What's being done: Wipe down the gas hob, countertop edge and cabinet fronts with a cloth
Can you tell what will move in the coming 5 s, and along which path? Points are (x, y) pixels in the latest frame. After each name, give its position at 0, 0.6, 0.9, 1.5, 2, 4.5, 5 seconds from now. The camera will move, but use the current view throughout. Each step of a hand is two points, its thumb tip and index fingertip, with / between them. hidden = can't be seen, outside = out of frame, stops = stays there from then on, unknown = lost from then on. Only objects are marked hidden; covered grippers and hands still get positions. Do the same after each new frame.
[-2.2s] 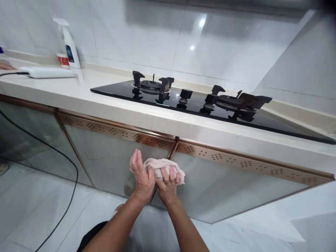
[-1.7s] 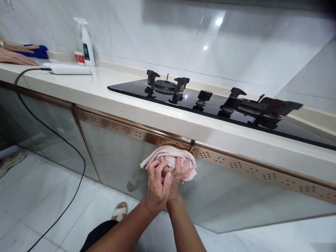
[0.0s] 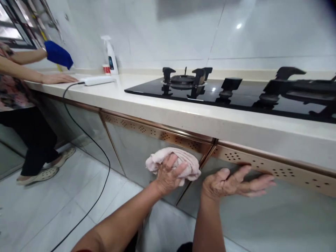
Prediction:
pale pink cloth: (173, 162) (174, 191) (174, 182) (126, 137) (132, 148) hidden (166, 189)
left hand: (181, 173)/(185, 164) (179, 200)/(187, 200) (178, 190)/(186, 187) (130, 136)/(115, 126) (133, 145)/(119, 138) unknown

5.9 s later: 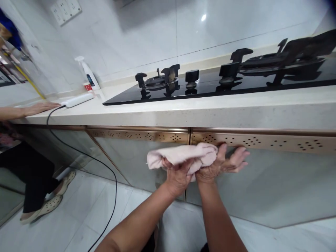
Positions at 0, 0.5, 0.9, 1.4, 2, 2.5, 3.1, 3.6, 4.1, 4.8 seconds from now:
pale pink cloth: (182, 157) (182, 167) (182, 178) (180, 144) (187, 148) (195, 151) (197, 150) (219, 146) (229, 155) (235, 151)
right hand: (204, 152)/(221, 144) (209, 155)/(220, 145) (225, 162)/(226, 151) (185, 159)/(198, 145) (194, 151)/(201, 136) (203, 148)/(217, 139) (178, 154)/(187, 143) (204, 145)/(229, 134) (233, 148)/(272, 141) (230, 148)/(266, 147)

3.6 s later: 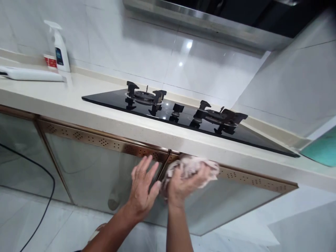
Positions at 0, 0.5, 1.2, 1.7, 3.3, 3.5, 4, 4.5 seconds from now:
pale pink cloth: (190, 170) (193, 178) (197, 175) (160, 193) (221, 176) (221, 179) (169, 171) (185, 175)
left hand: (154, 181)/(157, 164) (149, 177)/(153, 163) (171, 191)/(170, 182) (152, 182)/(159, 170) (142, 174)/(143, 157) (143, 174)/(144, 157) (141, 174)/(143, 158) (144, 174)/(145, 157)
right hand: (178, 167)/(198, 162) (196, 173)/(219, 171) (195, 172)/(214, 175) (159, 196)/(163, 169) (208, 170)/(236, 176) (211, 172)/(233, 180) (161, 175)/(174, 169) unknown

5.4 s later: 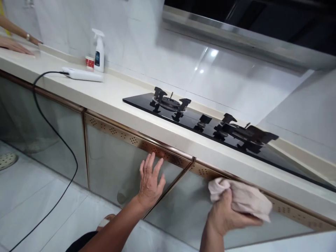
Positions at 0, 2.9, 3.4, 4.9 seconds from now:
pale pink cloth: (242, 198) (182, 169) (166, 184) (239, 193)
left hand: (160, 173)/(162, 159) (133, 160)/(123, 154) (144, 163)/(136, 152) (204, 201)/(204, 186)
right hand: (221, 185)/(251, 201) (172, 174)/(186, 170) (159, 190)/(158, 184) (223, 190)/(240, 186)

